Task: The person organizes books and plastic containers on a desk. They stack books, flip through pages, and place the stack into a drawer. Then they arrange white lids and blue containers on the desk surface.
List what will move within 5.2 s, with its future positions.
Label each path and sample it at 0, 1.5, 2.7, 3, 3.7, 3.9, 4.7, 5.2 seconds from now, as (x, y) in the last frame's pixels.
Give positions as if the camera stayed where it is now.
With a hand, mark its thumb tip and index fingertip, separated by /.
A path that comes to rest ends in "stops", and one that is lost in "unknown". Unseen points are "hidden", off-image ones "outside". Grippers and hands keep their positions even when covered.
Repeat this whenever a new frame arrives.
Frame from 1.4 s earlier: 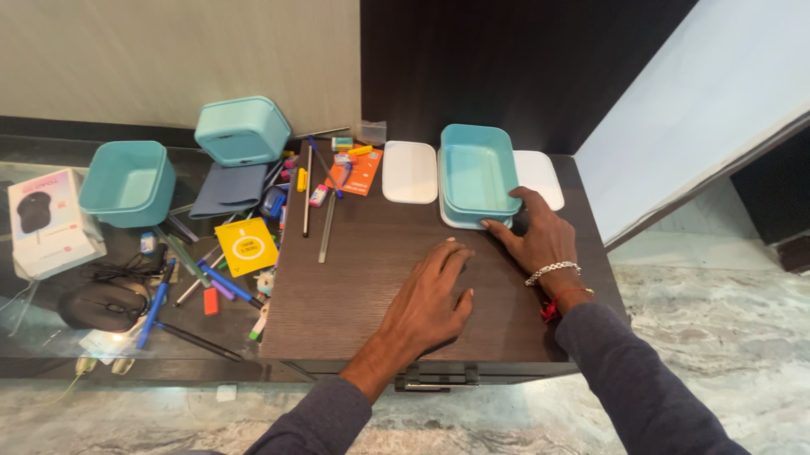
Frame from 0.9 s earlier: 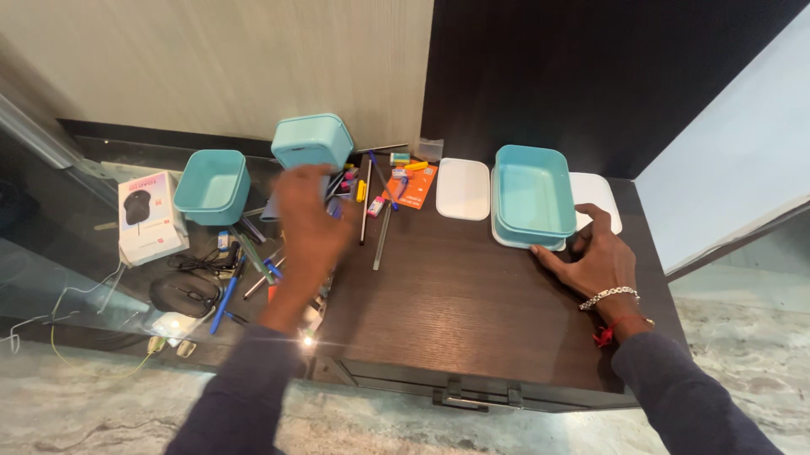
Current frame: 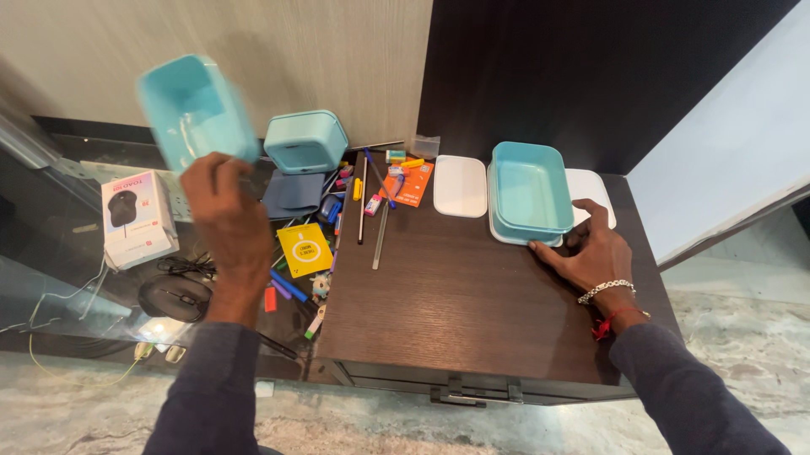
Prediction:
small teal plastic container: (199, 116) (470, 180) (468, 171) stops
small teal plastic container: (305, 140) (305, 140) (305, 140) (305, 140) (305, 148) (298, 164) (475, 159) (574, 201)
left hand: (238, 182)/(242, 168) (464, 247)/(461, 218) (462, 246)/(464, 206) (360, 187)/(331, 139) (356, 175)/(304, 131) (347, 180)/(301, 135) (482, 217)/(483, 198) (552, 269)/(578, 245)
right hand: (533, 245)/(575, 207) (533, 248)/(575, 210) (533, 249)/(575, 209) (535, 248)/(579, 208) (534, 248)/(578, 209) (535, 248)/(580, 208) (549, 243)/(590, 203) (586, 262)/(597, 242)

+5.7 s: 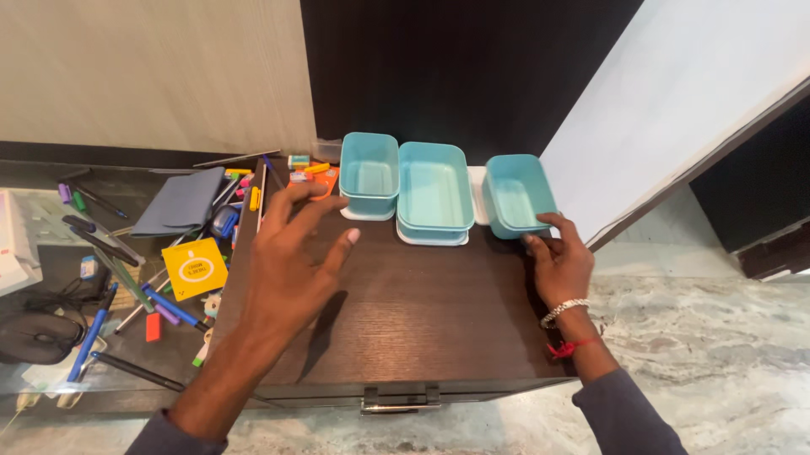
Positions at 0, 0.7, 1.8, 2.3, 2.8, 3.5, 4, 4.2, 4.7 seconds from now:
small teal plastic container: (519, 195) (496, 178) stops
left hand: (354, 238)/(345, 203) (347, 294)/(344, 280) (347, 292)/(347, 281) (344, 293)/(346, 279) (234, 255)/(239, 223) (76, 260)/(44, 258) (135, 248)/(110, 239) (171, 247)/(149, 229) (193, 235)/(179, 217)
right hand: (530, 236)/(541, 218) (495, 247)/(505, 227) (492, 241)/(522, 206) (412, 293)/(414, 280) (411, 290)/(416, 275) (423, 273)/(442, 280) stops

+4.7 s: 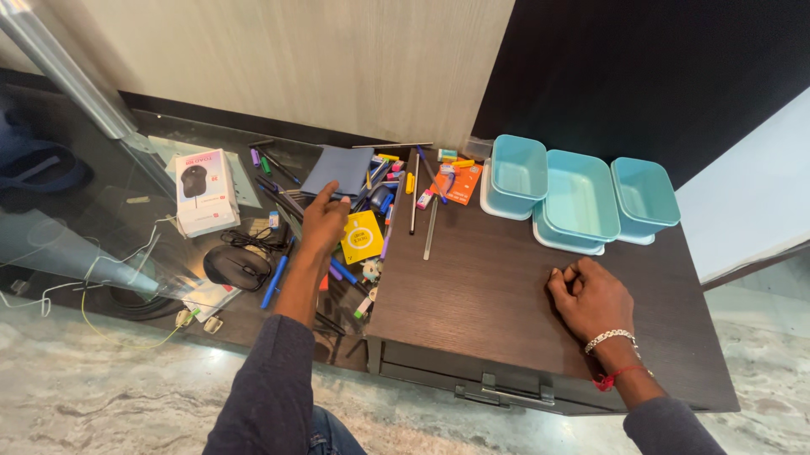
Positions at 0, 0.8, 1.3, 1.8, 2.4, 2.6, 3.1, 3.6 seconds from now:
blue-grey flap pouch: (338, 172) (337, 172) (356, 144) (473, 253) (523, 294) (538, 283) (524, 300) (523, 301)
left hand: (349, 200)/(337, 184) (341, 183)/(343, 178) (365, 170)/(362, 163) (443, 222)/(435, 202) (504, 260)/(499, 234) (507, 287)/(505, 255) (503, 267)/(510, 259) (499, 297)/(498, 284)
right hand: (552, 275)/(570, 285) (554, 273)/(571, 285) (553, 275)/(570, 288) (549, 275)/(567, 287) (566, 266)/(566, 284) (590, 261)/(582, 275) (555, 282)/(547, 276) (588, 314)/(595, 296)

